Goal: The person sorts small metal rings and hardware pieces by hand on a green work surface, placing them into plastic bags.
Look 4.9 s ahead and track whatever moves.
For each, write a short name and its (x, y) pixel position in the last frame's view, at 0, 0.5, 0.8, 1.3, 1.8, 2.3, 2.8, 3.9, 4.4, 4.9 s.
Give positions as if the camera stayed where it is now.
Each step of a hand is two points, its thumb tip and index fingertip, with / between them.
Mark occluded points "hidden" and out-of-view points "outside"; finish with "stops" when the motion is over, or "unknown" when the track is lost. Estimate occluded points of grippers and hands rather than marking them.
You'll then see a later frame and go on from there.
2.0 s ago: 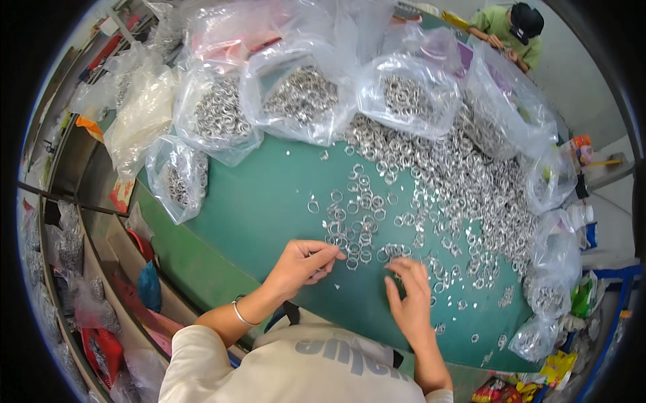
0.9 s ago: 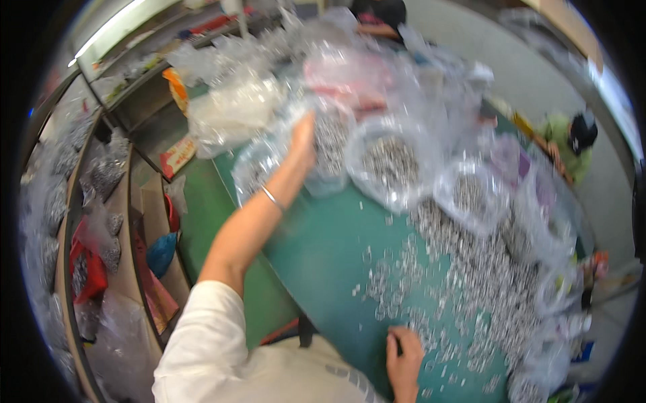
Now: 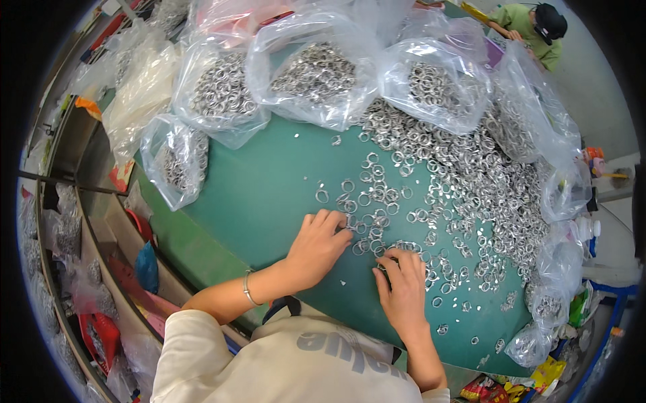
small bunch of silver rings: (345, 227) (343, 230) (349, 228) (364, 245) (358, 245) hidden hidden (354, 186) (356, 194) (357, 198)
left hand: (345, 245)/(351, 234) (340, 241)/(342, 231) (349, 241)/(346, 230) (358, 245)/(360, 243) (352, 246)/(356, 241) (353, 207)/(362, 191) (356, 207)/(366, 190) (351, 184)/(353, 185) (353, 193)/(353, 193) (355, 197)/(356, 198)
right hand: (380, 271)/(383, 260) (400, 257)/(403, 249) (394, 242)/(398, 225) (376, 254)/(379, 245) (414, 233)/(414, 233) (416, 184)/(416, 163) (402, 205)/(407, 198) (388, 208)/(389, 200) (393, 197)/(395, 188) (418, 206)/(418, 206)

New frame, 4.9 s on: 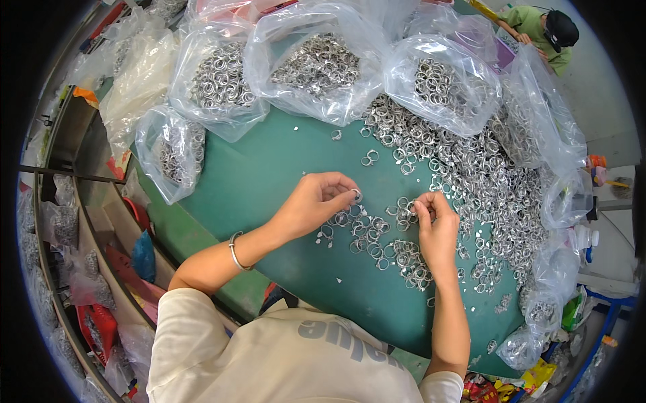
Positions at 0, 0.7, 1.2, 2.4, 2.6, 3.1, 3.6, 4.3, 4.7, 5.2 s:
small bunch of silver rings: (356, 195) (360, 205) (363, 212) hidden hidden hidden hidden hidden hidden hidden
small bunch of silver rings: hidden hidden hidden hidden hidden (407, 170) (412, 210) (432, 239) (436, 229) (441, 218)
left hand: (354, 194)/(355, 195) (357, 207)/(360, 202) (362, 213)/(363, 208) (389, 260)/(413, 234) (372, 272)/(392, 232) (380, 260)/(400, 230) (401, 223)/(409, 199) (383, 226)/(392, 204) (395, 165)/(403, 151) (391, 163)/(397, 154)
right hand: (418, 205)/(417, 206) (412, 205)/(415, 201) (412, 207)/(414, 204) (446, 225)/(444, 218) (427, 232)/(437, 217) (412, 183)/(415, 174) (423, 208)/(412, 210) (414, 231)/(412, 230) (423, 201)/(415, 197) (427, 211)/(424, 202)

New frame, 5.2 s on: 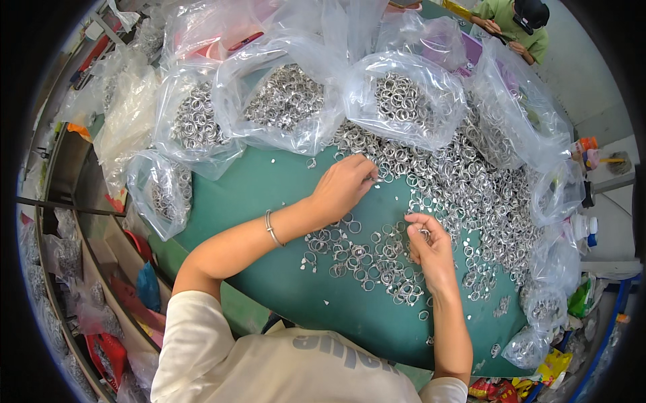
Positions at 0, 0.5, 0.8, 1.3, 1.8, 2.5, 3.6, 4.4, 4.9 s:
small bunch of silver rings: (423, 232) (416, 243) (425, 245) (423, 249) (421, 247) (417, 255) (426, 284) hidden hidden
left hand: (369, 183)/(373, 173) (356, 174)/(360, 163) (280, 104)/(279, 95) (290, 122)/(283, 110) (290, 102)/(290, 90) (329, 146)/(329, 135) (215, 137)/(212, 123) (376, 284)/(397, 268) (374, 297)/(389, 281)
right hand: (408, 227)/(405, 218) (399, 242)/(395, 231) (410, 242)/(407, 230) (407, 244)/(403, 232) (404, 246)/(402, 234) (401, 251)/(397, 242) (410, 284)/(410, 272) (452, 341)/(453, 330) (422, 312)/(434, 306)

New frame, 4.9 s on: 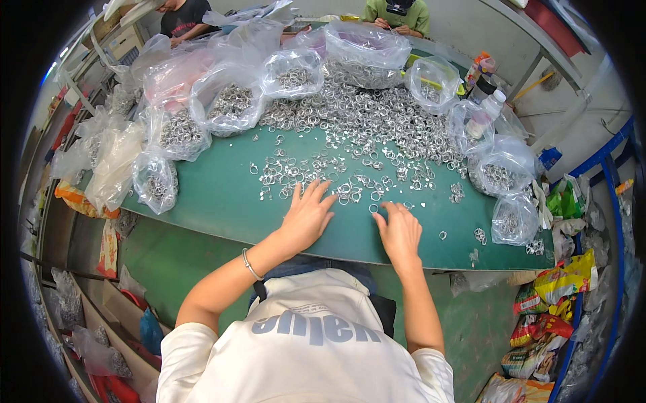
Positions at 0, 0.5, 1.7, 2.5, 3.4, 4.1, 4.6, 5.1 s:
small bunch of silver rings: hidden (374, 227) (335, 208) (343, 215) (383, 207) hidden hidden hidden
silver metal ring: hidden hidden (231, 177) (323, 176) (375, 206) (310, 111) (294, 102) (278, 95)
left hand: (329, 216)/(334, 196) (360, 216)/(368, 219) (228, 177)/(233, 170) (318, 174)/(321, 169) (376, 210)/(381, 195) (312, 116)/(311, 105) (294, 94)/(296, 90) (284, 95)/(286, 85)
right hand: (377, 216)/(386, 209) (364, 224)/(366, 218) (332, 210)/(329, 204) (347, 206)/(336, 216) (382, 205)/(377, 209) (370, 210)/(364, 212) (359, 216)/(355, 215) (355, 215)/(350, 214)

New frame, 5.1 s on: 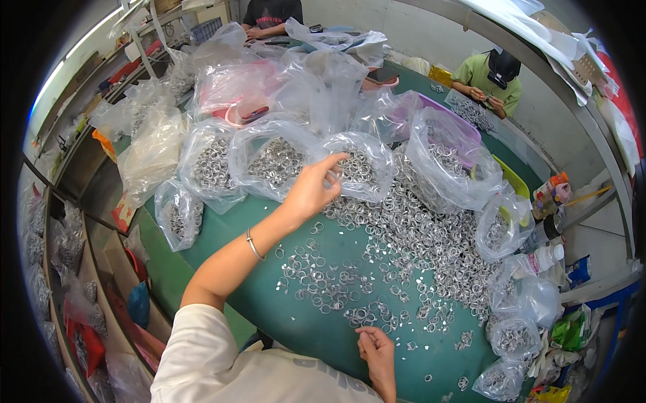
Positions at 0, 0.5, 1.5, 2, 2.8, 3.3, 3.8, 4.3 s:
small bunch of silver rings: hidden hidden (389, 330) (386, 329) (356, 298) hidden hidden hidden
silver metal ring: (332, 177) (338, 170) (350, 157) (341, 181) (321, 233) (302, 258) (319, 246) (326, 229)
left hand: (339, 180)/(344, 168) (350, 172)/(347, 172) (354, 164)/(352, 161) (353, 167)/(352, 163) (321, 237)/(320, 234) (298, 263)/(304, 246) (317, 245)/(332, 240) (334, 214)/(340, 226)
right hand: (360, 334)/(356, 330) (355, 335)/(351, 332) (419, 331)/(399, 310) (408, 327)/(391, 310) (371, 289)/(357, 273) (368, 189)/(365, 174) (367, 173)/(371, 173) (369, 166)/(371, 163)

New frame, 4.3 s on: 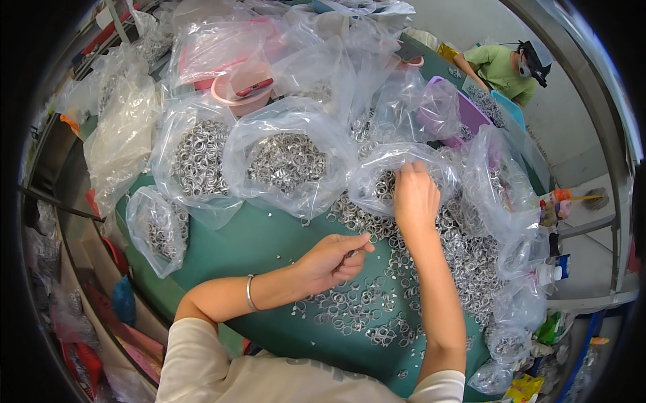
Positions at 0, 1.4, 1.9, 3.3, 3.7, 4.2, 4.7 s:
silver metal ring: (353, 252) (336, 191) (334, 192) (338, 190) (336, 188) (343, 221) hidden
silver metal ring: hidden hidden hidden hidden (407, 194) (410, 214) (400, 319)
left hand: (363, 235)/(370, 248) (350, 180)/(350, 176) (350, 180)/(349, 177) (356, 179)/(354, 175) (354, 177)/(352, 175) (365, 213)/(366, 206) (351, 291)/(352, 288)
right hand: (402, 173)/(403, 168) (405, 189)/(407, 182) (400, 189)/(403, 187) (393, 186)/(398, 179) (411, 190)/(404, 190) (413, 212)/(407, 212) (401, 322)/(400, 317)

